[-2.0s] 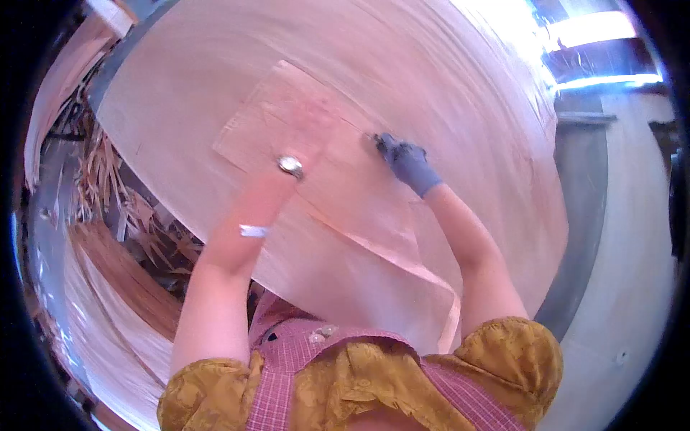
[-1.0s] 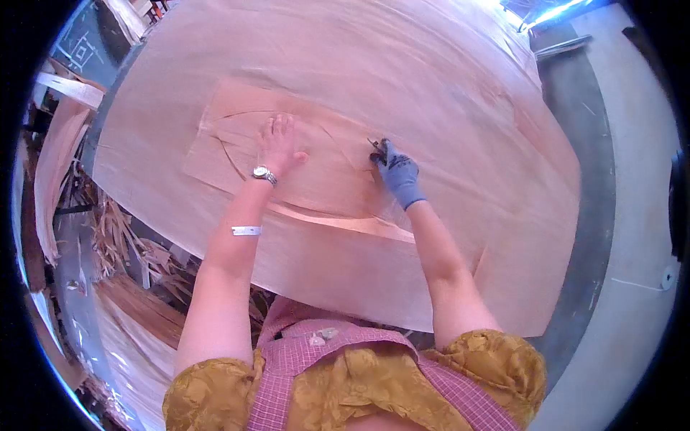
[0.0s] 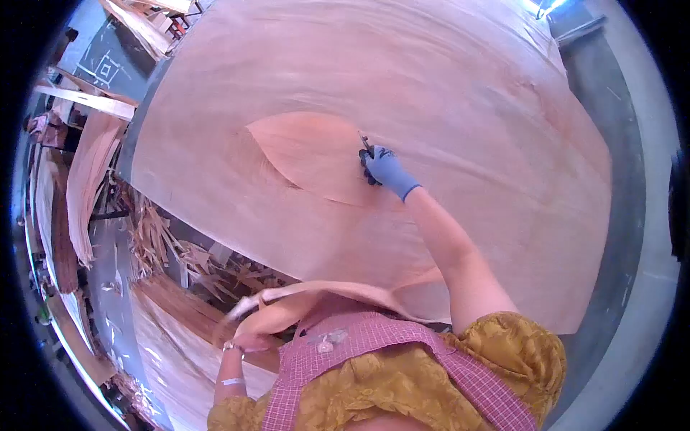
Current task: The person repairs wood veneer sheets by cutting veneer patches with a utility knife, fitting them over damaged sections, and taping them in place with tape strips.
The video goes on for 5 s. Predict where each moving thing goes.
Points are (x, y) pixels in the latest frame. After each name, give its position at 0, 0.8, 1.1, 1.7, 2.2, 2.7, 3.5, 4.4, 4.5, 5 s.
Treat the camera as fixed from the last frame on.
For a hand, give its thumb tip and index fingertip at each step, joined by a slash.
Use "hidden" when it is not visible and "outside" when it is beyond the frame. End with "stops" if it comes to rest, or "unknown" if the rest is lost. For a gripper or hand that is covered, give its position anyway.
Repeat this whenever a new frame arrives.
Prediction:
utility knife: (367, 147) (311, 162) (309, 170) (315, 97) (324, 115) (298, 155) (400, 188) (292, 324) (262, 342) (174, 349)
leaf-shaped veneer patch: (315, 156) (340, 162) (342, 159) (295, 144) (289, 139) (312, 145) (328, 156) (334, 162) stops
long veneer offcut with wide end: (394, 293) (377, 285) (377, 285) (377, 285) (377, 285) (377, 285) (377, 285) (280, 299) (261, 302) hidden
white tape strip: hidden hidden hidden (289, 108) (309, 123) (279, 154) hidden hidden hidden hidden
bamboo stick: hidden hidden hidden hidden hidden hidden hidden (231, 412) (231, 412) (216, 401)
left hand: (271, 338)/(270, 332) (304, 136)/(308, 133) (305, 135)/(306, 135) (301, 140)/(301, 127) (294, 130)/(299, 111) (270, 129)/(278, 112) (307, 180)/(316, 164) (290, 201)/(302, 180) (259, 211)/(271, 192) (187, 187)/(198, 173)
right hand: (362, 153)/(367, 163) (302, 184)/(298, 178) (303, 205)/(299, 201) (305, 114)/(307, 120) (312, 125)/(317, 131) (282, 162)/(283, 167) (391, 199)/(393, 200) (283, 320)/(299, 327) (257, 340)/(269, 347) (174, 349)/(172, 350)

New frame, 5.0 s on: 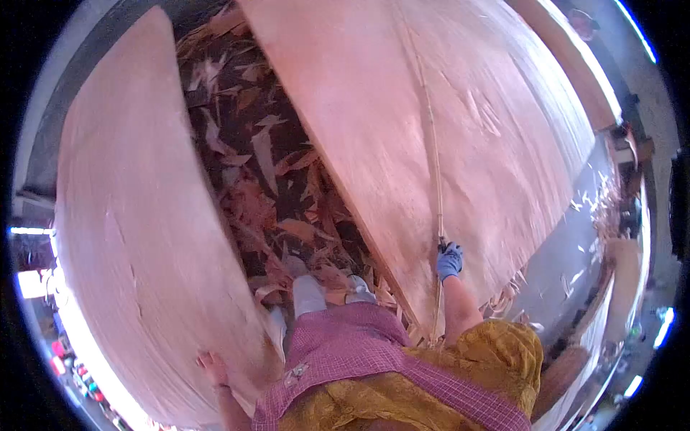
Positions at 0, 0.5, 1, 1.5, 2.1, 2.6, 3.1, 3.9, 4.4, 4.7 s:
utility knife: (443, 245) (441, 252) (226, 351) (288, 429) (257, 429) hidden hidden outside outside (509, 375)
large veneer sheet: (119, 237) (119, 237) (119, 237) (119, 237) (119, 237) (148, 373) (160, 409) (141, 374) (257, 417) (417, 362)
bamboo stick: (431, 145) (435, 165) (206, 374) (193, 412) (163, 401) outside outside hidden hidden hidden
left hand: (213, 353)/(202, 349) (249, 352)/(228, 343) (303, 414)/(303, 402) (249, 410)/(251, 407) (185, 422)/(173, 422) (175, 410)/(168, 408) (151, 421)/(145, 413) (174, 411)/(172, 406) (238, 413)/(239, 409) (334, 376)/(335, 376)
right hand: (441, 245)/(449, 246) (438, 259)/(442, 254) (232, 362)/(230, 356) outside/(282, 426) outside/(256, 427) outside outside outside/(242, 425) outside (499, 384)/(493, 374)

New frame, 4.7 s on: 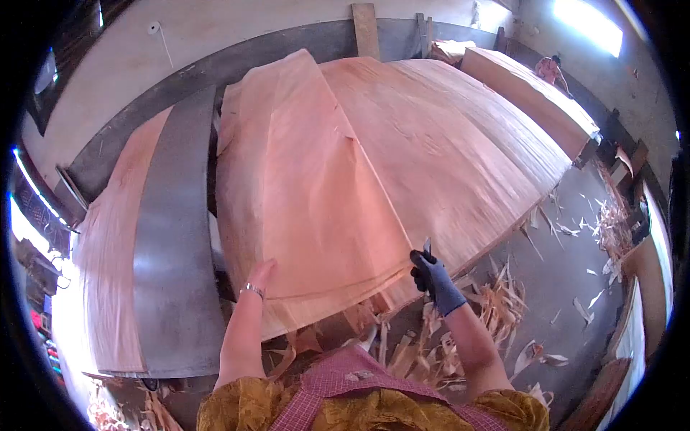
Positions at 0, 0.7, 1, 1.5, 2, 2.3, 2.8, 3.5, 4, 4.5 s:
utility knife: (427, 250) (512, 169) (510, 175) (503, 201) (505, 212) (508, 212) (508, 214) (506, 222) stops
large veneer sheet: (313, 183) (399, 142) (405, 146) (403, 162) (396, 176) (396, 179) (398, 192) (401, 219) (412, 226) (406, 210)
left hand: (274, 260)/(276, 264) (405, 242)/(418, 258) (398, 242)/(400, 244) (398, 259)/(397, 259) (391, 282)/(387, 283) (393, 281)/(390, 283) (398, 285)/(399, 283) (407, 291)/(410, 294) (408, 293)/(410, 295) (405, 298)/(409, 299)
right hand: (415, 253)/(412, 256) (506, 172)/(503, 175) (505, 177)/(502, 179) (498, 200)/(496, 201) (501, 212)/(500, 213) (503, 211)/(503, 212) (504, 214)/(503, 212) (503, 222)/(502, 219) (502, 226)/(502, 221) (508, 223)/(508, 221)

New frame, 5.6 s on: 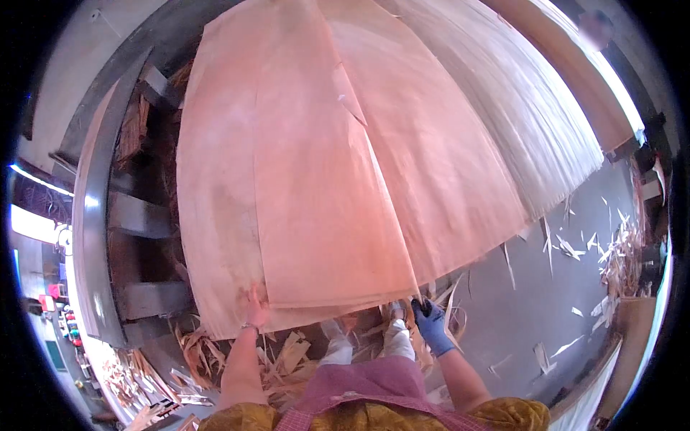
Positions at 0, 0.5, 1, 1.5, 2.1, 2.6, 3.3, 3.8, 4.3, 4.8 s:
utility knife: (425, 307) (411, 305) (481, 297) (511, 277) (490, 217) (487, 218) stops
large veneer sheet: (291, 162) (295, 162) (328, 166) (352, 160) (361, 147) stops
bamboo stick: hidden hidden (476, 275) (489, 187) (440, 116) (440, 126) (437, 117) (439, 129) stops
torn veneer scrap: hidden hidden (356, 116) (356, 116) (361, 115) (358, 120) (313, 173) (323, 129) (323, 127) (331, 107)
left hand: (266, 303)/(253, 282) (264, 303)/(255, 280) (268, 300)/(259, 281) (285, 274)/(270, 256) (375, 119)/(360, 103) (370, 97)/(363, 96) (335, 140)/(336, 142) (337, 92)/(340, 84) (334, 91)/(333, 81) (337, 88)/(334, 89)
right hand: (415, 306)/(418, 309) (401, 306)/(402, 306) (472, 293)/(473, 301) (507, 272)/(509, 278) (486, 216)/(489, 217) (484, 216)/(488, 220) (484, 217)/(488, 221) stops

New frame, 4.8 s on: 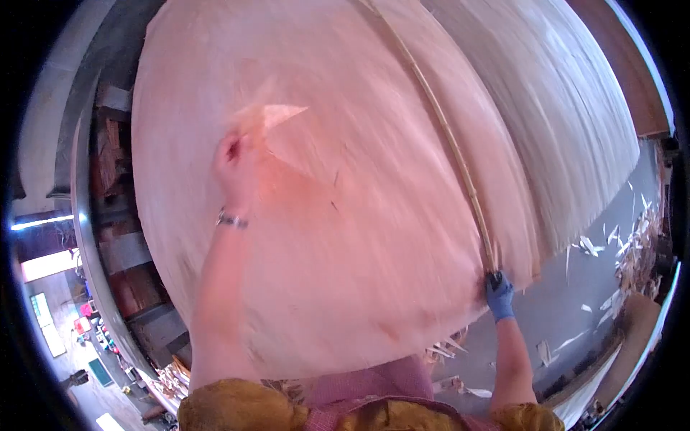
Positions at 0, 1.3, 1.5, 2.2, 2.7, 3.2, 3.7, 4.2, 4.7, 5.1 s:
utility knife: (495, 279) (387, 422) (303, 429) (148, 375) (137, 381) (121, 358) (111, 352) (100, 349) (117, 362) (106, 366)
bamboo stick: (445, 129) (300, 414) (191, 409) (109, 354) (118, 368) (113, 360) (100, 341) hidden hidden hidden
left hand: (244, 138)/(242, 137) outside outside outside/(233, 430) (147, 395)/(149, 391) (130, 379)/(133, 381) (121, 364)/(123, 366) (117, 361)/(120, 361) (117, 362)/(118, 362) (116, 367)/(117, 365)
right hand: (488, 277)/(494, 277) (374, 419)/(377, 420) (292, 426)/(300, 426) (146, 375)/(150, 375) (135, 381)/(138, 381) (123, 361)/(120, 355) (112, 355)/(110, 348) (102, 353)/(99, 347) (117, 361)/(118, 360) (108, 367)/(109, 365)

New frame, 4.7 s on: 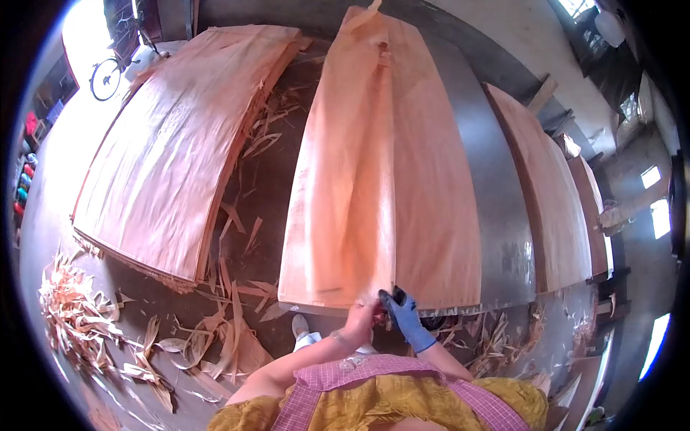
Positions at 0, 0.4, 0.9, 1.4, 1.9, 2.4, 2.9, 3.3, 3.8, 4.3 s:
utility knife: (398, 295) (507, 268) (521, 313) (527, 301) (516, 288) (524, 288) (536, 295) (546, 319) (521, 324) (495, 308)
bamboo stick: hidden hidden hidden (532, 292) hidden hidden hidden (548, 305) (528, 280) (489, 283)
large veneer sheet: (350, 167) (408, 180) (463, 201) (479, 176) (487, 177) (497, 193) (504, 196) (512, 202) (488, 201) (490, 208)
left hand: (378, 299)/(384, 300) (361, 317)/(381, 309) (358, 345)/(363, 339) (401, 270)/(405, 275) (423, 277)/(424, 284) (422, 276)/(427, 281) (405, 275)/(410, 280) (402, 277)/(407, 282) (410, 282)/(406, 284) (408, 286)/(408, 286)
right hand: (383, 295)/(386, 294) (497, 276)/(493, 273) (516, 316)/(512, 313) (524, 299)/(525, 299) (516, 287)/(516, 289) (524, 288)/(521, 290) (534, 293)/(534, 296) (541, 317)/(542, 318) (519, 323)/(519, 323) (496, 311)/(491, 305)

